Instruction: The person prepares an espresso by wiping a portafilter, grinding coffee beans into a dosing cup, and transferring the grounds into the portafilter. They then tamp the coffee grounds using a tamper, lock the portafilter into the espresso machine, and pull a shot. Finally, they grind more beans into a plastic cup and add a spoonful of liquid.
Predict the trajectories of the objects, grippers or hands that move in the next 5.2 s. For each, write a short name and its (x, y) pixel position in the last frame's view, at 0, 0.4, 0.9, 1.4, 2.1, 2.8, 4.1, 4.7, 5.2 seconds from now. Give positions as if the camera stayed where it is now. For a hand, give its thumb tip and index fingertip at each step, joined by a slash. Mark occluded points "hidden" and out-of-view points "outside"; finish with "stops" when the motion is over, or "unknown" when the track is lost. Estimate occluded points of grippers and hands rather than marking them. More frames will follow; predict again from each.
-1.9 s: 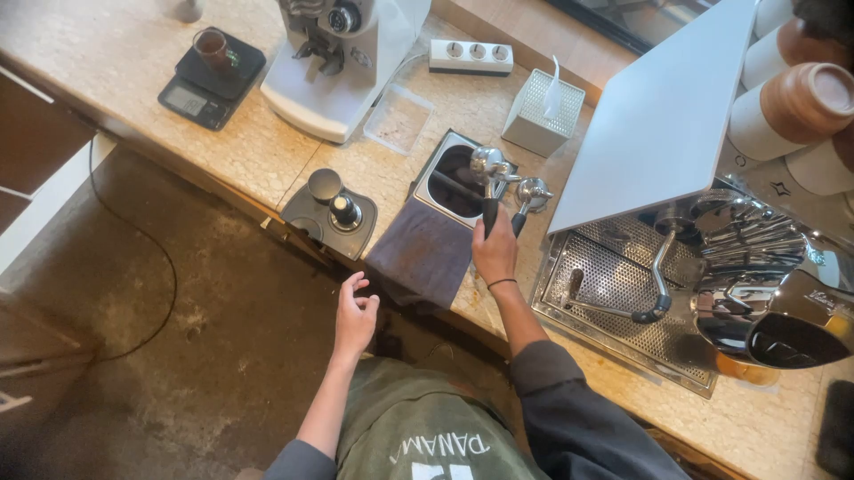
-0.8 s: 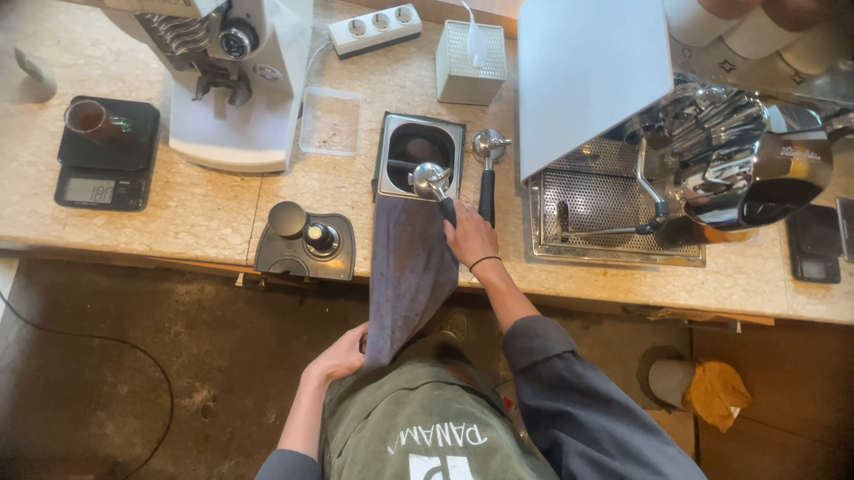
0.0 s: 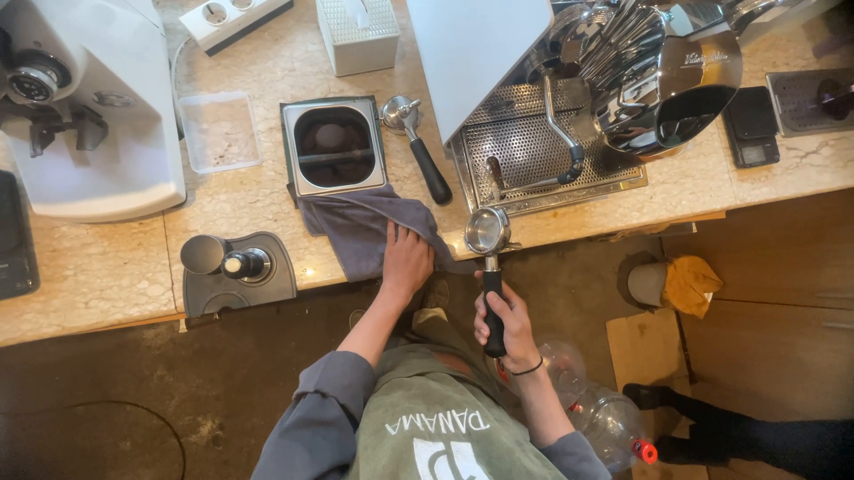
steel portafilter with black handle: (491, 269) (458, 271) (394, 306) (397, 285) (399, 267) (412, 267) (403, 268) (435, 269) (410, 291)
purple-grey cloth: (370, 229) (352, 237) (348, 235) (352, 231) (351, 231) (348, 226) (341, 220) (341, 234) (341, 234)
left hand: (431, 248)/(423, 226) (357, 263)/(376, 260) (362, 270)/(359, 267) (346, 256)/(354, 255) (375, 271)/(388, 259) (377, 257)/(386, 254) (360, 253)/(369, 247) (309, 372)/(311, 368) (331, 312)/(335, 308)
right hand: (490, 294)/(475, 275) (461, 293)/(444, 279) (394, 325)/(391, 325) (402, 318)/(395, 291) (402, 299)/(395, 278) (413, 300)/(406, 280) (398, 290)/(391, 284) (436, 292)/(418, 280) (407, 327)/(401, 316)

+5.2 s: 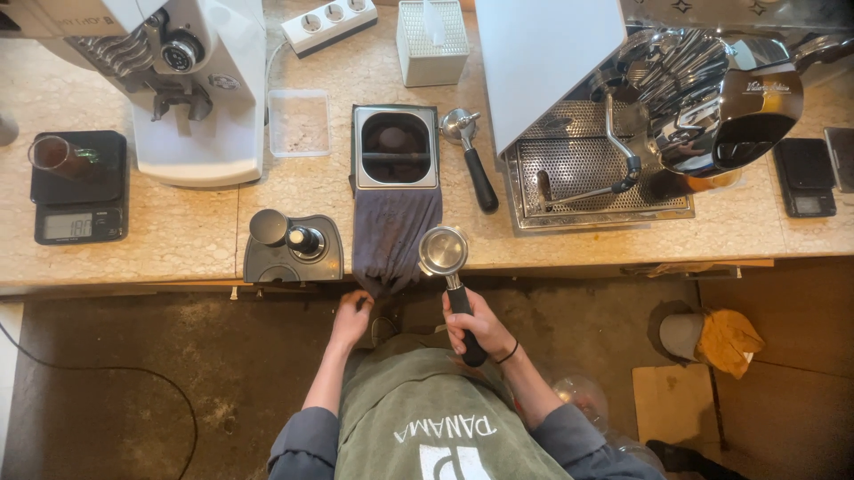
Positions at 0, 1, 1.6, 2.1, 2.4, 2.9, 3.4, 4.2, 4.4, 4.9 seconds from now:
steel portafilter with black handle: (454, 285) (438, 288) (424, 297) (320, 324) (155, 340) (61, 380) (65, 360) (58, 363) (72, 353) (132, 269)
left hand: (369, 303)/(373, 300) (422, 346)/(435, 338) (447, 316)/(430, 328) (356, 339)/(345, 354) (218, 350)/(207, 367) (133, 382)/(133, 398) (135, 369)/(137, 383) (134, 369)/(128, 385) (147, 363)/(141, 377) (205, 315)/(214, 286)
right hand: (447, 319)/(441, 308) (421, 307)/(420, 305) (454, 293)/(444, 271) (337, 324)/(325, 316) (145, 250)/(159, 247) (36, 180)/(33, 127) (35, 188)/(34, 145) (38, 173)/(55, 128) (29, 183)/(46, 142) (161, 304)/(173, 283)

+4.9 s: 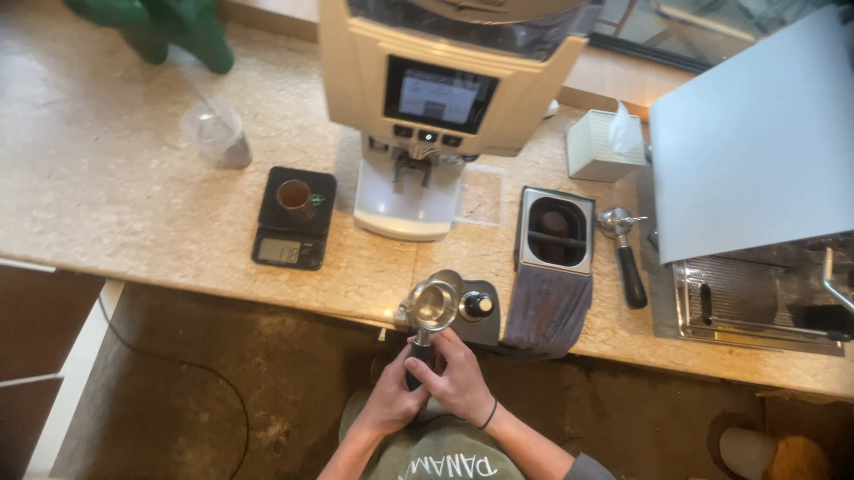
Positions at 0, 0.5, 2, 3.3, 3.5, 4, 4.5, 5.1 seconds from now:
steel portafilter with black handle: (424, 333) (576, 290) (535, 285) stops
small glass dosing cup: (295, 199) (295, 199) (404, 173) (420, 162) (391, 172) (303, 178) (292, 169) (292, 169)
left hand: (437, 376)/(440, 348) (444, 297)/(441, 281) (411, 201)/(386, 167) (425, 181)/(410, 169) (395, 198)/(366, 166) (308, 206)/(267, 183) (213, 303)/(193, 302) (263, 339)/(249, 323)
right hand: (409, 359)/(409, 339) (567, 298)/(563, 290) (568, 213)/(584, 185) (468, 96)/outside (472, 96)/outside (482, 95)/outside (468, 95)/outside (466, 100)/outside

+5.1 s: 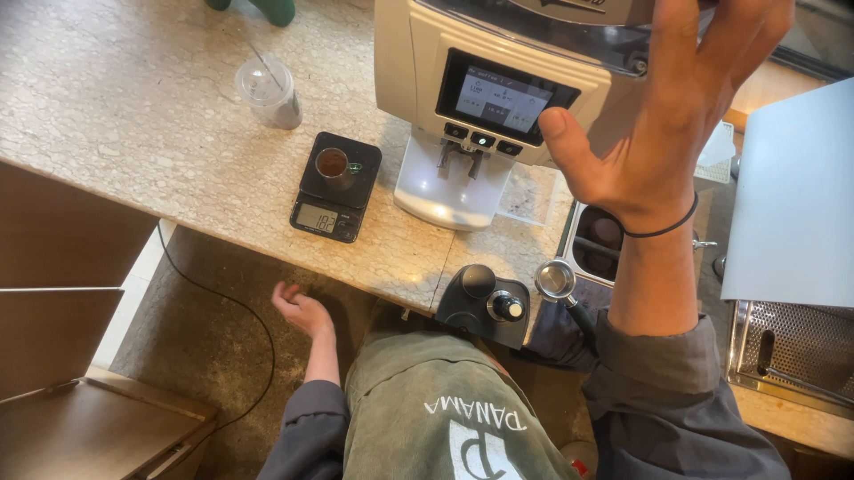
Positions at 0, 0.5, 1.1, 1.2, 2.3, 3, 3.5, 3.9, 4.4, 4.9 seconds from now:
left hand: (293, 301)/(283, 284) (353, 189)/(306, 156) (357, 183)/(328, 159) (359, 181)/(318, 151) (371, 326)/(378, 319) (375, 334)/(379, 330) (375, 336)/(379, 333) (372, 333)/(379, 330) (350, 343)/(348, 341) (327, 347)/(330, 349)
right hand: (539, 109)/outside (548, 112)/outside (547, 115)/outside (548, 114)/outside (548, 118)/outside (550, 120)/outside (548, 122)/outside (551, 113)/outside (346, 201)/(336, 189) (323, 186)/(330, 143)

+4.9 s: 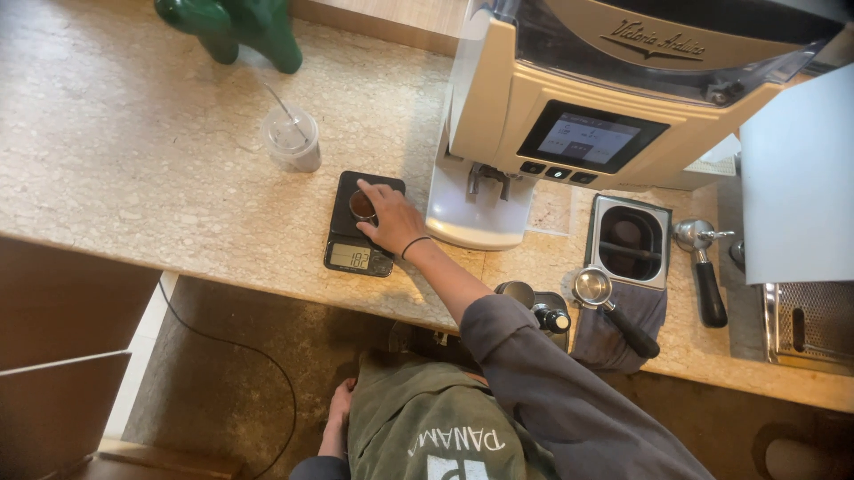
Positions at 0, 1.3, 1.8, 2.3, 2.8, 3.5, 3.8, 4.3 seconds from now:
steel portafilter with black handle: (611, 311) (611, 311) (633, 312) (622, 323) (610, 351) (625, 347) (616, 336) (627, 349)
small glass dosing cup: (363, 207) (742, 386) (766, 414) (757, 414) (737, 389) (703, 357) (697, 346) (673, 335)
left hand: (364, 382)/(365, 384) (590, 406)/(577, 421) (683, 329)/(662, 344) (656, 362)/(647, 355) (633, 387)/(622, 393) (647, 376)/(626, 374) (627, 363)/(605, 367) (645, 371)/(620, 371)
right hand: (357, 224)/(359, 182) (715, 392)/(748, 369) (744, 417)/(773, 395) (736, 419)/(763, 394) (716, 397)/(739, 371) (683, 371)/(719, 341) (681, 362)/(718, 337) (662, 348)/(678, 317)

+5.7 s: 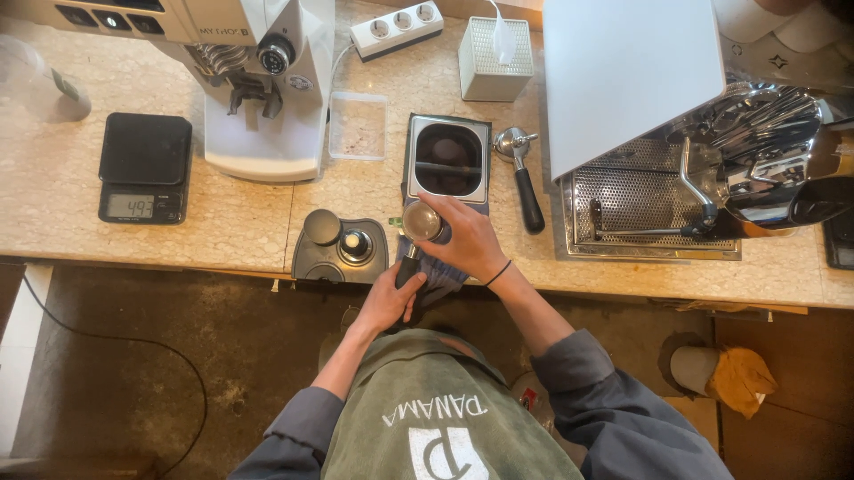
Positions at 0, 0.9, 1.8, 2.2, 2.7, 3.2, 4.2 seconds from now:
steel portafilter with black handle: (411, 260) (408, 263) (405, 282) (413, 256) (449, 256) (406, 268) (411, 283)
small glass dosing cup: (423, 221) (420, 225) (374, 222) (210, 192) (136, 158) (131, 151) (131, 151)
left hand: (424, 275)/(417, 288) (422, 282)/(414, 296) (418, 291)/(409, 300) (413, 299)/(407, 311) (412, 331)/(407, 312) (410, 287)/(404, 296) (425, 290)/(413, 305)
right hand: (418, 242)/(420, 192) (414, 247)/(416, 198) (351, 241)/(353, 182) (186, 220)/(184, 169) (127, 182)/(124, 128) (429, 220)/(442, 187) (404, 247)/(410, 220)

